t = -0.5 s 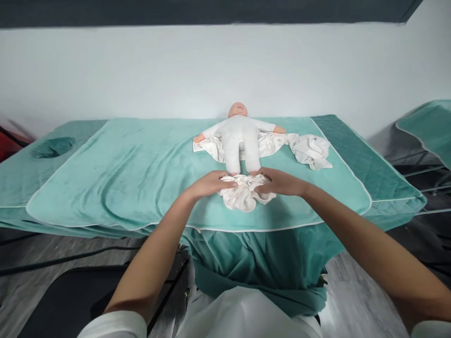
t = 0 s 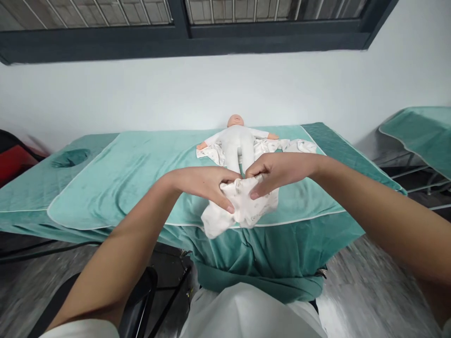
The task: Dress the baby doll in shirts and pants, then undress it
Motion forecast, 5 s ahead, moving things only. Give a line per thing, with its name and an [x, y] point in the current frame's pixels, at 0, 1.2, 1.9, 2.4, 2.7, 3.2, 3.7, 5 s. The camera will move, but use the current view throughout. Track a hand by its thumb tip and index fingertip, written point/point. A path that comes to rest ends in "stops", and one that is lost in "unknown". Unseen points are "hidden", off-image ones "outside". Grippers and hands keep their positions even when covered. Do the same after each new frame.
baby doll: [237, 141] [237, 141] [241, 145] [211, 137] [181, 140] stops
white baby pants with pastel print: [240, 204] [216, 175] [212, 189] [212, 189] [212, 189] [212, 189] [212, 184] [235, 163]
white baby shirt with pastel print: [265, 147] [265, 147] [265, 147] [265, 147] [265, 147] [265, 147] [241, 148] [238, 148]
left hand: [235, 210]/[234, 196] [218, 160]/[215, 156] [232, 141]/[232, 142] [197, 127]/[202, 133] [171, 138]/[176, 144] [172, 143]/[168, 146] [215, 160]/[216, 161] [234, 150]/[233, 146]

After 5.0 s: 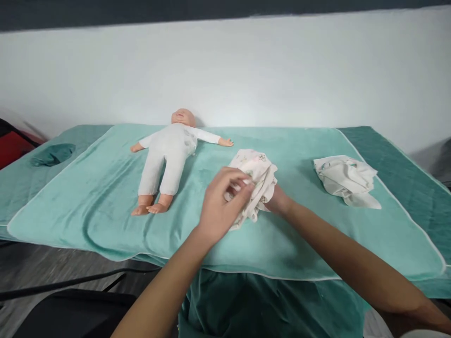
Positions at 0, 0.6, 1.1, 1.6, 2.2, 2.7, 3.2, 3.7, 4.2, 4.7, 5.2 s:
white baby pants with pastel print: [248, 195] [197, 206] [33, 328] outside [75, 324] stops
white baby shirt with pastel print: [256, 174] [205, 202] [35, 325] outside [75, 324] stops
white baby shirt with teal print: [347, 179] [347, 179] [347, 179] [347, 179] [347, 179] [344, 176] [299, 164] [290, 167] [271, 171] [275, 175] [276, 180]
crumpled white baby pants with teal print: hidden hidden hidden hidden hidden hidden hidden hidden [293, 154] [284, 154] [277, 152]
left hand: [251, 186]/[250, 178] [186, 200]/[176, 184] [36, 321]/outside outside [123, 296]/[95, 283] [262, 201]/[266, 190] [289, 172]/[283, 158] [255, 162]/[254, 162] [216, 171]/[221, 176] [259, 177]/[265, 169] [264, 177]/[265, 172]
right hand: [243, 183]/[233, 179] [264, 193]/[258, 183] [270, 200]/[264, 193] [270, 201]/[266, 192] [292, 225]/[287, 215] [353, 192]/[366, 179] [300, 163]/[291, 161] [268, 165]/[263, 153] [315, 154]/[312, 146] [287, 162]/[293, 151] [271, 167]/[271, 152]

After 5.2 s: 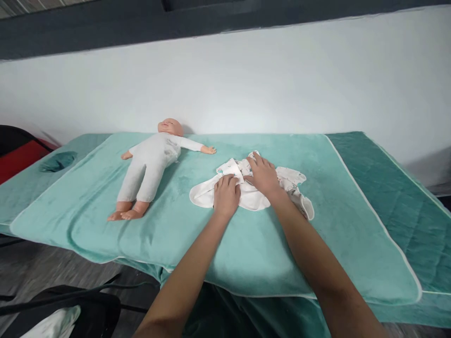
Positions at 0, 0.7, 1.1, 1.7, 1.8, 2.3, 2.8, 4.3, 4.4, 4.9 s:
white baby shirt with teal print: [250, 190] [252, 184] [245, 184] [247, 181] [247, 181] [249, 181] [249, 181] [254, 183] [254, 182] [252, 190]
crumpled white baby pants with teal print: [254, 161] [287, 150] [267, 171] [271, 165] [277, 161] [295, 151] hidden [346, 182] stops
left hand: [238, 187]/[240, 181] [229, 182]/[231, 181] [228, 185]/[228, 176] [240, 192]/[247, 192] [244, 191]/[247, 193] [246, 191]/[242, 200] [245, 190]/[241, 199] [244, 164]/[246, 163] [243, 161]/[245, 161] [238, 148]/[242, 145]
right hand: [247, 177]/[247, 162] [286, 150]/[289, 141] [263, 190]/[262, 164] [270, 175]/[272, 158] [274, 170]/[279, 156] [296, 155]/[301, 145] unknown

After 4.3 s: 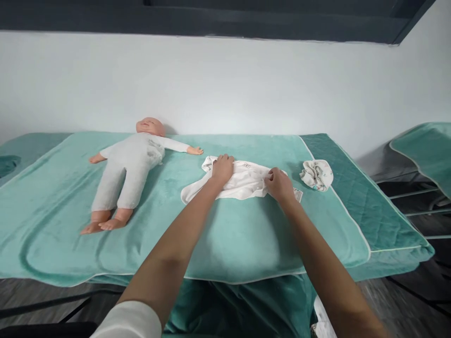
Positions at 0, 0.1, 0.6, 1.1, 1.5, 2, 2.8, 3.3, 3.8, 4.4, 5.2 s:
white baby shirt with teal print: [244, 180] [244, 179] [248, 183] [276, 204] [269, 208] [236, 222] [229, 199] [229, 187] stops
left hand: [232, 164]/[234, 163] [231, 161]/[233, 161] [232, 148]/[235, 145] [235, 152]/[245, 138] [191, 167]/[204, 163] [191, 182]/[185, 185] [218, 179]/[215, 167] [218, 170]/[212, 159] stops
right hand: [269, 178]/[269, 174] [269, 177]/[273, 170] [264, 158]/[260, 158] [322, 153]/[303, 144] [331, 182]/[308, 173] [298, 177]/[286, 176] [237, 180]/[244, 168] [242, 171]/[245, 158] [247, 168]/[245, 155] [234, 174]/[230, 168] [230, 165]/[239, 157]

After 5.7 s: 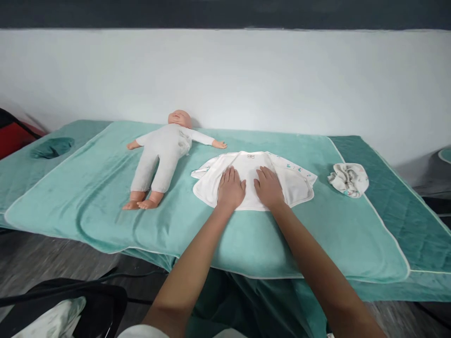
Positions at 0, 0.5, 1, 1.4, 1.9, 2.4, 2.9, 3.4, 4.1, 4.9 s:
left hand: [244, 181]/[236, 170] [242, 207]/[240, 209] [204, 182]/[200, 176] [199, 175]/[196, 172] [188, 175]/[186, 166] [206, 174]/[210, 171] [207, 173]/[207, 168] [206, 173]/[207, 168] [206, 173]/[206, 169] [226, 189]/[229, 181]
right hand: [257, 179]/[257, 173] [271, 202]/[276, 211] [246, 179]/[247, 171] [233, 170]/[239, 160] [227, 176]/[226, 167] [222, 195]/[223, 179] [276, 173]/[276, 164] [272, 166]/[274, 165] [280, 163]/[274, 156] [267, 168]/[268, 159]

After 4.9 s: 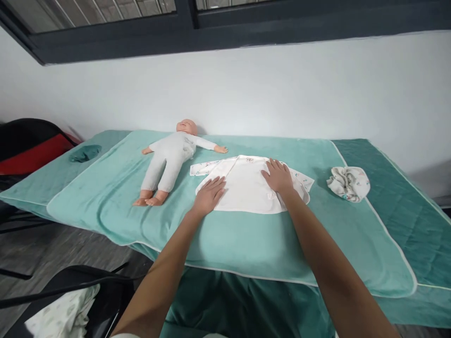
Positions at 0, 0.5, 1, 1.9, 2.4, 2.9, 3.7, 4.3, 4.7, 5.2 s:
baby doll: [175, 148] [175, 148] [175, 148] [176, 150] [228, 155] [248, 167] [258, 177] [263, 180] stops
white baby shirt with teal print: [249, 185] [249, 185] [249, 185] [249, 185] [249, 185] [249, 185] [232, 191] stops
left hand: [223, 190]/[227, 183] [230, 178]/[231, 169] [223, 199]/[227, 188] [158, 155]/[168, 159] [208, 161]/[217, 160] [226, 166]/[233, 173] [221, 168]/[221, 169] [211, 166]/[209, 166] [212, 168]/[211, 167] [220, 171]/[221, 173]
right hand: [264, 172]/[267, 162] [265, 184]/[272, 173] [266, 222]/[275, 202] [179, 131]/[191, 132] [228, 130]/[243, 126] [244, 140]/[253, 132] [224, 160]/[228, 156] [227, 164]/[230, 160] [229, 165]/[233, 162] [230, 162]/[235, 159]

